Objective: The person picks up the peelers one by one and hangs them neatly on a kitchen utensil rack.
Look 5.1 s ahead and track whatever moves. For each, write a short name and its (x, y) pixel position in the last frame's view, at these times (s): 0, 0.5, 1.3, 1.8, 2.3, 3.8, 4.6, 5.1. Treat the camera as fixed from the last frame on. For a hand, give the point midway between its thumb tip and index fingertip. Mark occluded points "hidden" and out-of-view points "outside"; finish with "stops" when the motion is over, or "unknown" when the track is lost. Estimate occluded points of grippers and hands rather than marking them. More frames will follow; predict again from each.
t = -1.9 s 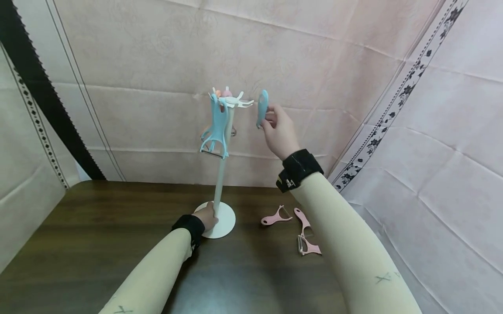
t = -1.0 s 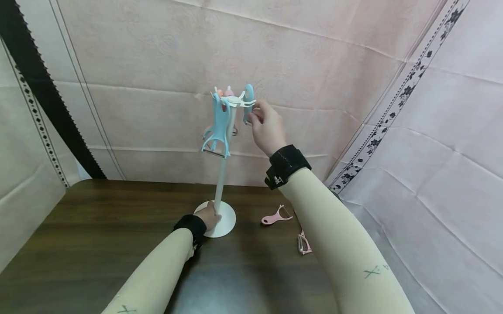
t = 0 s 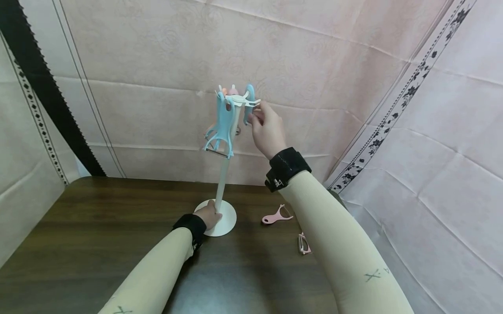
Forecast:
pink peeler: (277, 217) (277, 217) (277, 217) (277, 217) (277, 217) (270, 222) (263, 216) (257, 212)
right hand: (248, 112) (243, 116) (245, 119) (262, 140) (276, 205) (291, 204) unknown

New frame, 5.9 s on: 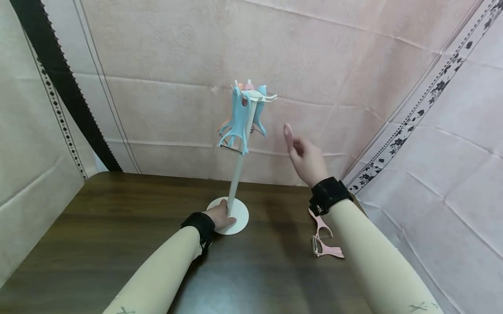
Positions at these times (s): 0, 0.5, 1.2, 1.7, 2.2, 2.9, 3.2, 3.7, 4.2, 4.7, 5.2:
pink peeler: (289, 140) (281, 110) (277, 114) (275, 114) (266, 114) (268, 116) stops
right hand: (287, 145) (278, 117) (273, 120) (271, 121) (265, 120) (265, 132) (276, 132) (291, 181) (312, 212) (314, 216) (317, 220)

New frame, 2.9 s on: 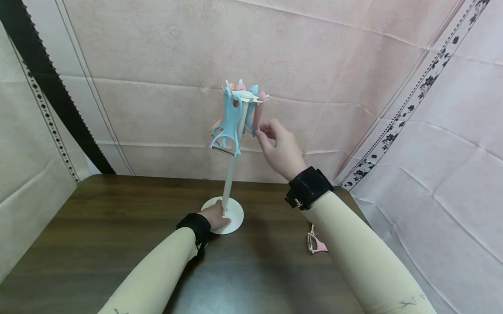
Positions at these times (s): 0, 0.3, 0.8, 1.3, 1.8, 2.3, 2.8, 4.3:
pink peeler: (313, 228) (313, 228) (313, 228) (313, 228) (304, 216) (303, 215) (303, 215) (293, 211)
right hand: (256, 130) (267, 130) (284, 179) (306, 209) (309, 214) (311, 217) (313, 219) (298, 212)

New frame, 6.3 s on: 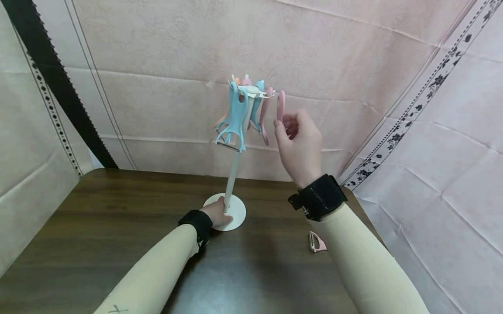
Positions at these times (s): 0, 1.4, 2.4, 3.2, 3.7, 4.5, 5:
pink peeler: (281, 112) (270, 117) (263, 122) stops
pink peeler: (318, 243) (318, 243) (318, 243) (324, 246) (319, 246) (309, 238) (297, 217)
right hand: (278, 120) (266, 128) (315, 223) (332, 245) (326, 244) (315, 233) (310, 202)

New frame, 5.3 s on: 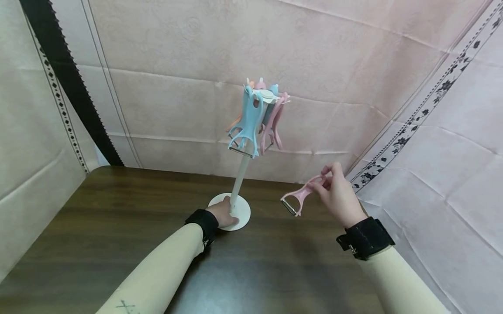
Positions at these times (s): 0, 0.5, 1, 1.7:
pink peeler: (303, 194) (289, 164) (274, 138) hidden
right hand: (315, 179) (301, 143) (278, 112) unknown

